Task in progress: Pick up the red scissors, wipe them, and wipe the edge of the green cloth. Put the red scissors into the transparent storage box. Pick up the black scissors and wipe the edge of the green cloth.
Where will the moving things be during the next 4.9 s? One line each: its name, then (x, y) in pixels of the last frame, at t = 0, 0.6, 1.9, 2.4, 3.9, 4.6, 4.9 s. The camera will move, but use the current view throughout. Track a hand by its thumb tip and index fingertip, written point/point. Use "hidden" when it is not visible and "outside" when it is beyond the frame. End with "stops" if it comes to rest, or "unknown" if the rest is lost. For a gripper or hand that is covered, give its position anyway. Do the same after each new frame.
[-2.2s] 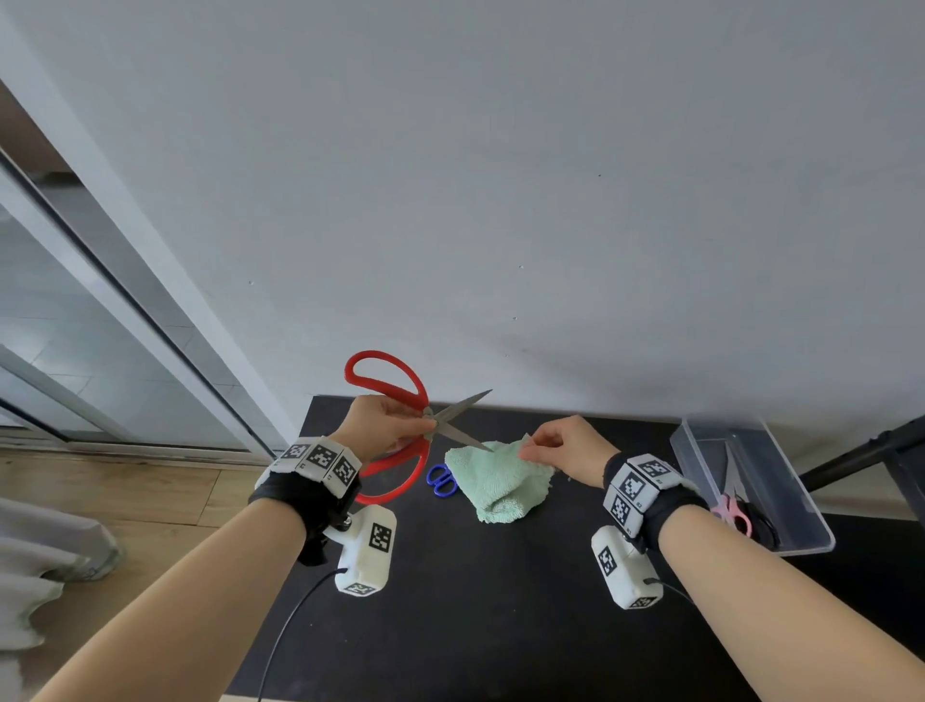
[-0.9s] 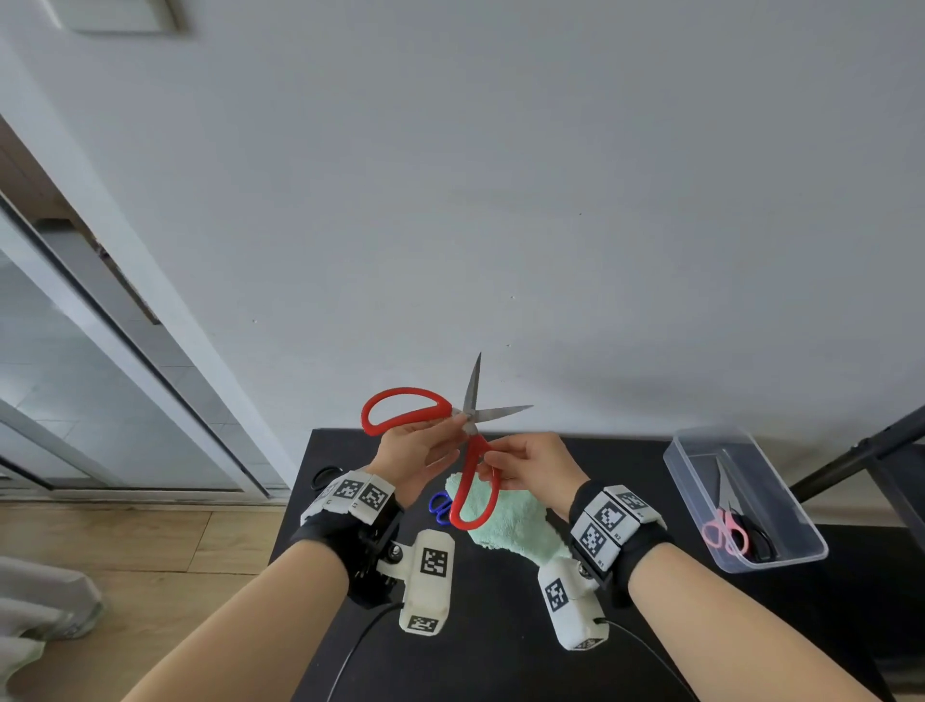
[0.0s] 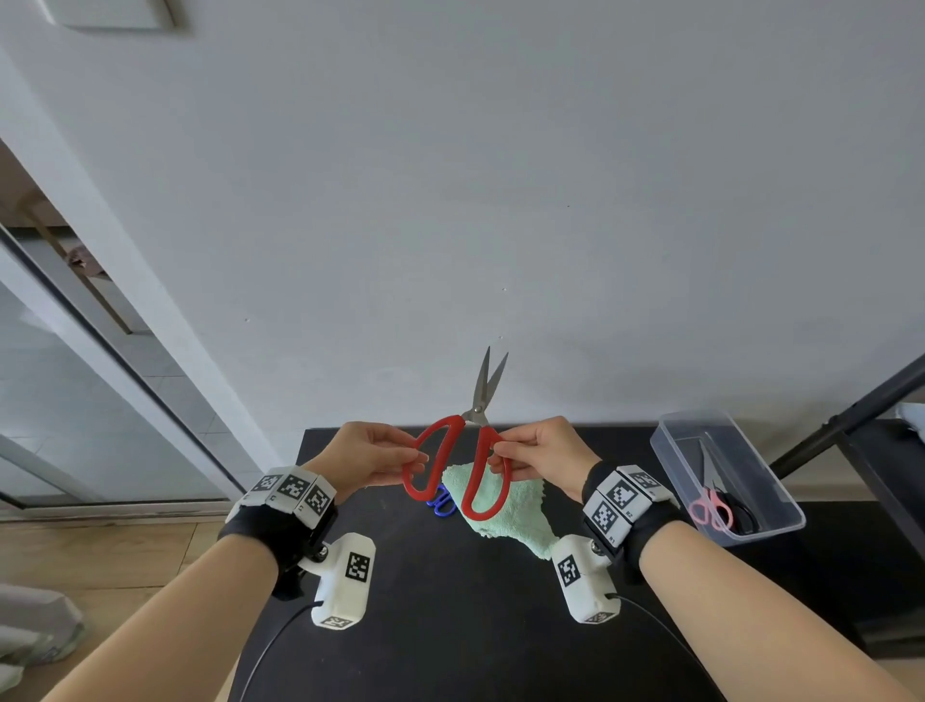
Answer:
red-handled scissors: (470, 434) (457, 445) (723, 472) (724, 485) stops
left hand: (417, 457)/(417, 448) (415, 481)/(419, 469) (690, 472)/(688, 468) (698, 478)/(681, 473) (494, 479)/(496, 478) (313, 478)/(314, 470) (307, 471)/(309, 463)
right hand: (495, 450)/(485, 445) (479, 452)/(470, 450) (719, 481)/(734, 457) (733, 488)/(738, 470) (569, 464)/(574, 462) (395, 478)/(401, 480) (364, 480)/(375, 487)

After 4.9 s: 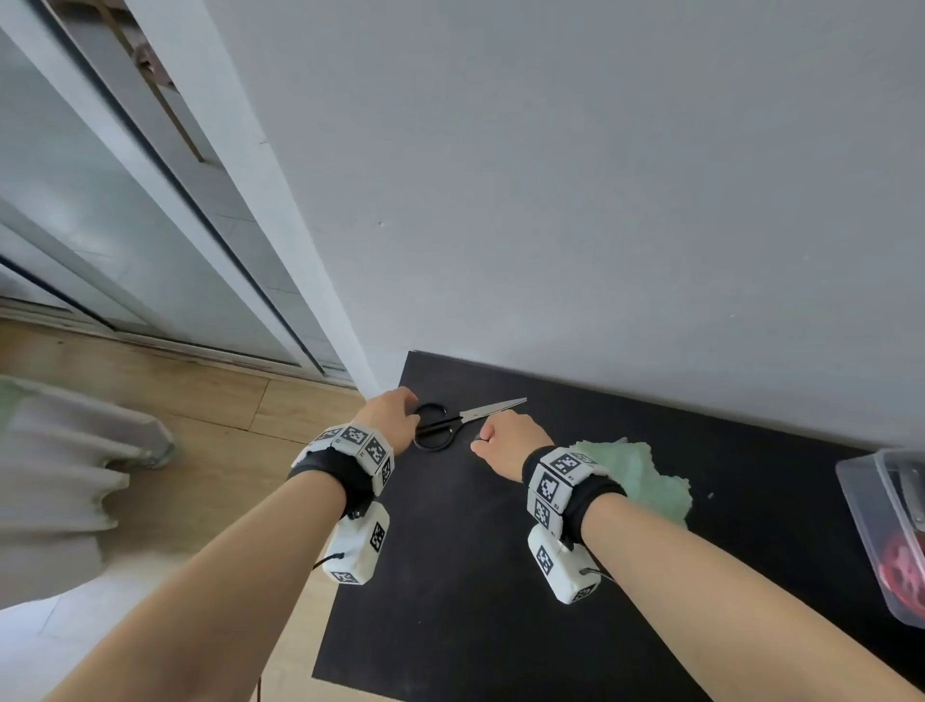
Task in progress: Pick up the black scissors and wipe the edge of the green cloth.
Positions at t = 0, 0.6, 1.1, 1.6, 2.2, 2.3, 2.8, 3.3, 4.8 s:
light green cloth: (639, 478) (639, 478) (639, 478) (639, 478) (639, 478) (639, 478) (639, 478) (639, 478) (670, 502)
black-handled scissors: (457, 420) (469, 423) (510, 431) (576, 434) (604, 416) (604, 417) (598, 431) (576, 458) (642, 487)
left hand: (414, 412)/(413, 397) (428, 426)/(433, 419) (475, 465)/(474, 447) (565, 486)/(561, 468) (556, 420)/(562, 415) (559, 408)/(567, 408) (613, 431)/(610, 429) (593, 466)/(588, 456) (671, 502)/(665, 491)
right hand: (480, 441)/(489, 447) (467, 437)/(475, 450) (508, 461)/(512, 442) (591, 474)/(584, 458) (634, 469)/(624, 452) (632, 469)/(624, 451) (629, 480)/(617, 463) (685, 505)/(682, 504) (744, 485)/(740, 490)

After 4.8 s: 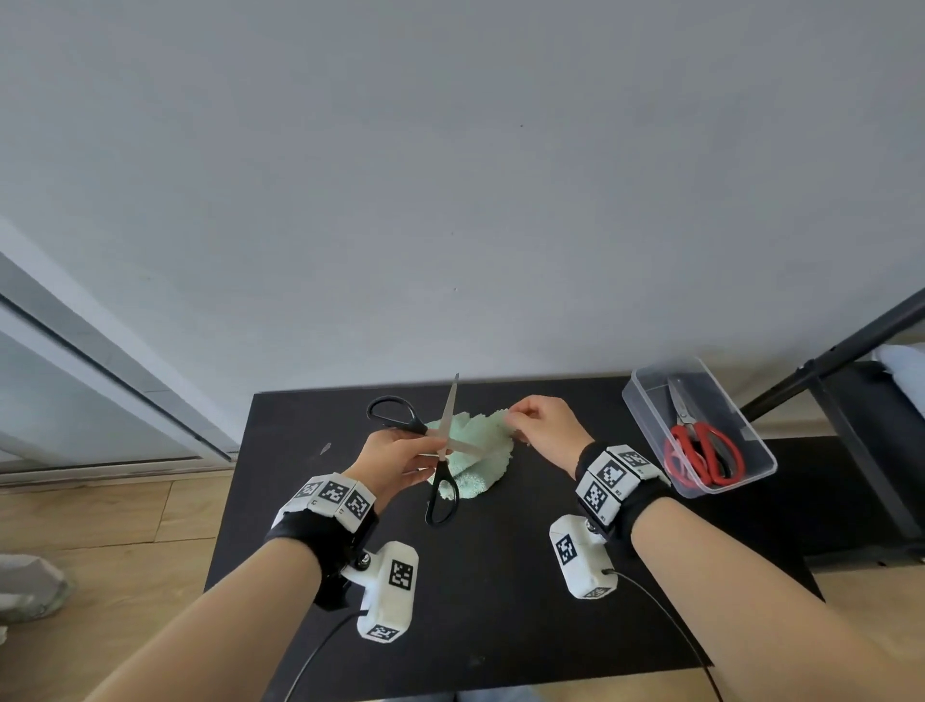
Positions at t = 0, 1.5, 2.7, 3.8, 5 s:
light green cloth: (477, 452) (452, 469) (445, 469) (434, 453) (446, 438)
black-handled scissors: (438, 441) (405, 422) (406, 409) (398, 377) (404, 396)
left hand: (445, 441)/(447, 436) (411, 420)/(408, 423) (411, 404)/(411, 409) (397, 376)/(398, 374) (401, 391)/(404, 391)
right hand: (505, 415)/(504, 420) (447, 435)/(446, 444) (421, 413)/(424, 418) (438, 381)/(430, 379) (484, 382)/(477, 390)

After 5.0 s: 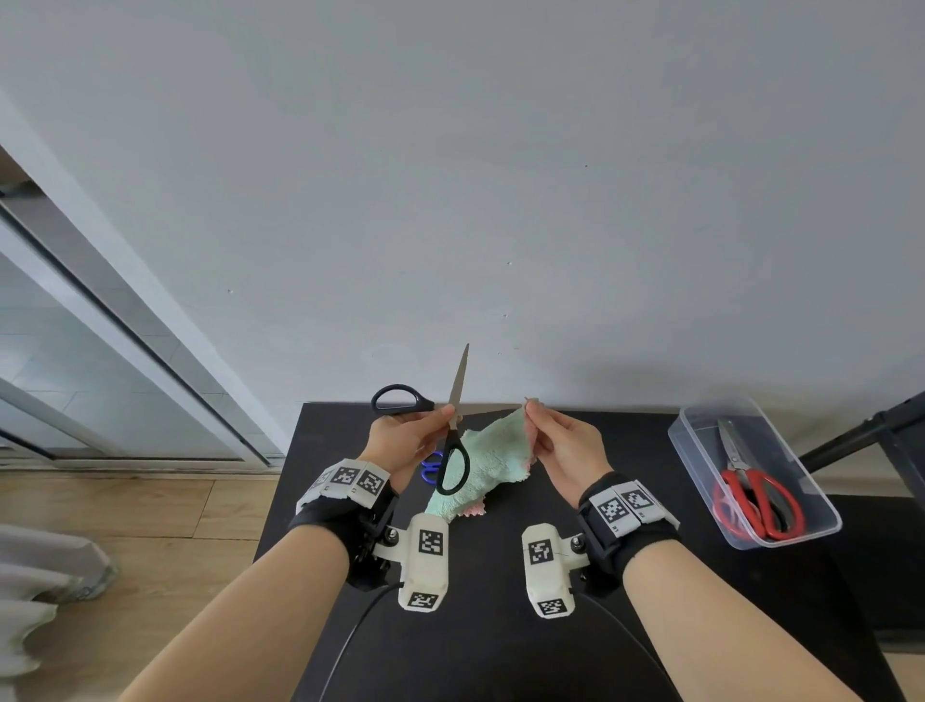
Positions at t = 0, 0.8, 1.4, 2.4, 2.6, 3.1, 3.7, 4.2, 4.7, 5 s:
light green cloth: (487, 460) (448, 484) (472, 461) (473, 469) (473, 471) (470, 476) (499, 444) (481, 466) (480, 464) (486, 454)
black-handled scissors: (449, 415) (462, 412) (445, 416) (453, 418) (455, 417) (457, 422) (430, 433) (453, 416) (459, 413) (447, 425)
left hand: (448, 411)/(449, 411) (461, 414)/(466, 415) (446, 409)/(445, 410) (456, 417)/(452, 415) (458, 422)/(457, 422) (461, 429)/(457, 426) (436, 435)/(433, 438) (455, 420)/(454, 421) (464, 419)/(461, 421) (453, 424)/(452, 427)
right hand: (529, 407)/(522, 415) (472, 413)/(468, 426) (502, 408)/(495, 419) (469, 413)/(470, 419) (465, 421)/(466, 423) (474, 410)/(474, 428) (511, 389)/(508, 397) (470, 415)/(467, 418) (473, 409)/(474, 423) (489, 396)/(496, 423)

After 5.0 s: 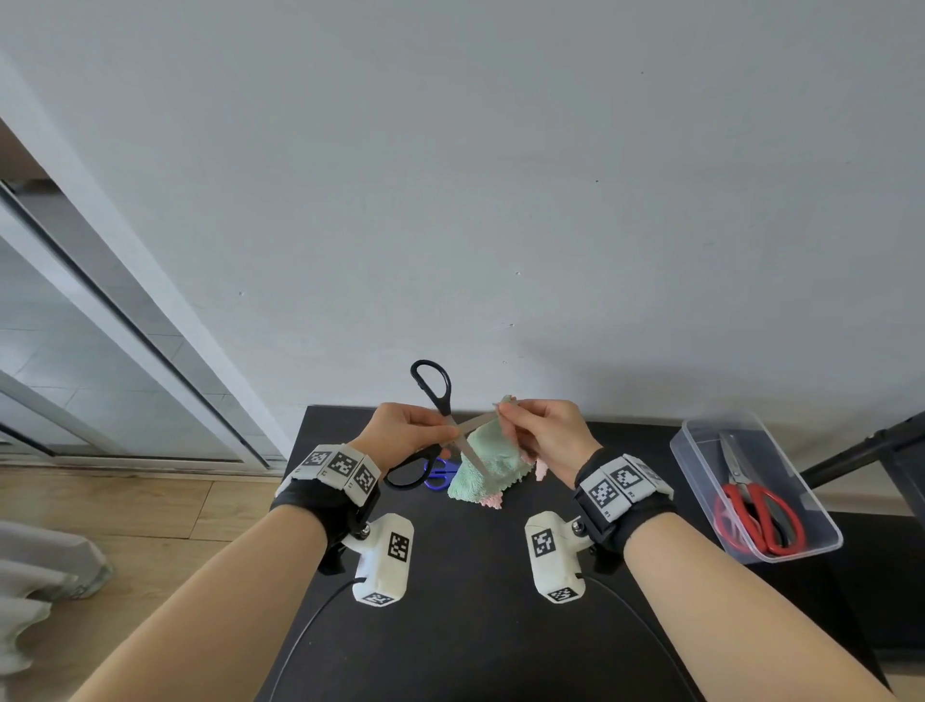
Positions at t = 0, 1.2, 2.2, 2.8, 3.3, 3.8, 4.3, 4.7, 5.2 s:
light green cloth: (490, 462) (486, 479) (488, 480) (480, 488) (486, 472) (500, 467) (499, 465) (500, 464) (509, 494)
black-handled scissors: (452, 431) (462, 447) (446, 460) (456, 454) (453, 465) (426, 463) (433, 468) (435, 462) (443, 457)
left hand: (458, 431)/(457, 434) (469, 455)/(464, 457) (452, 461)/(443, 468) (462, 460)/(459, 462) (454, 469)/(454, 470) (425, 463)/(425, 471) (435, 470)/(425, 461) (437, 463)/(434, 459) (444, 460)/(440, 452)
right hand: (494, 404)/(501, 431) (475, 453)/(476, 452) (469, 447)/(469, 448) (469, 460)/(468, 457) (494, 465)/(494, 465) (530, 472)/(530, 471) (520, 480)/(521, 479) (519, 505)/(527, 498) (507, 420)/(511, 428)

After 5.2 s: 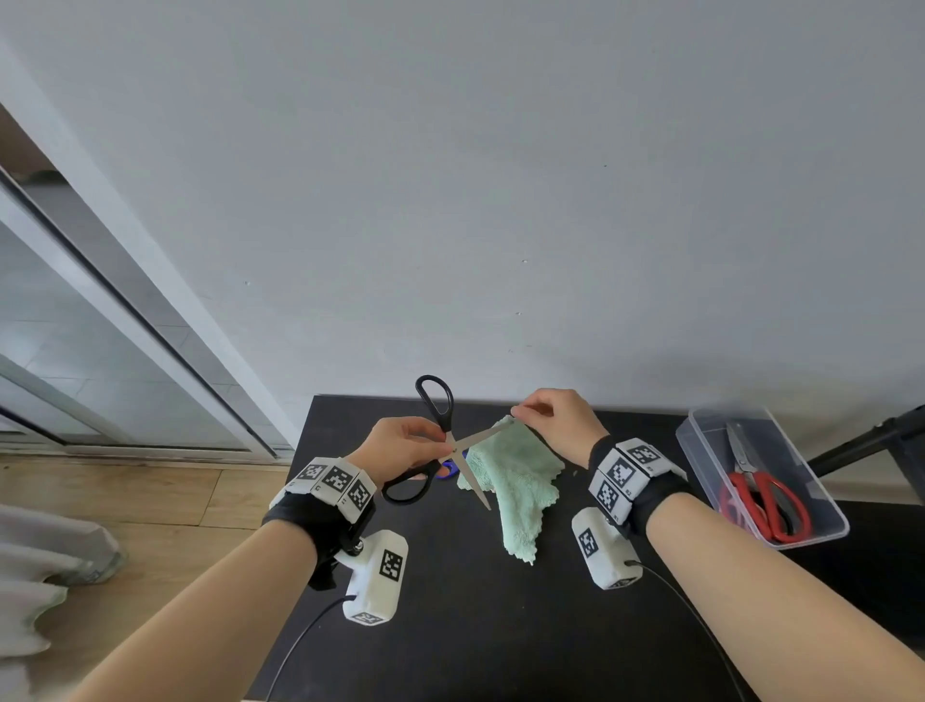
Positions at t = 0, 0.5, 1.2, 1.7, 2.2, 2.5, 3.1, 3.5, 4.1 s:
light green cloth: (516, 481) (509, 492) (509, 492) (509, 492) (509, 492) (509, 492) (509, 492) (509, 492) (515, 461)
black-handled scissors: (449, 446) (465, 449) (451, 428) (447, 428) (456, 428) (456, 418) (453, 426) (440, 452) (440, 497)
left hand: (451, 449)/(446, 441) (465, 454)/(460, 448) (428, 444)/(436, 451) (440, 444)/(440, 433) (425, 423)/(434, 420) (431, 415)/(430, 412) (455, 433)/(459, 431) (445, 454)/(449, 451) (442, 500)/(446, 500)
right hand: (513, 409)/(517, 417) (467, 386)/(464, 387) (485, 417)/(477, 404) (487, 449)/(493, 446) (477, 455)/(476, 462) (474, 450)/(471, 451) (471, 461)/(467, 464) (512, 488)/(518, 509) (520, 530)/(534, 531)

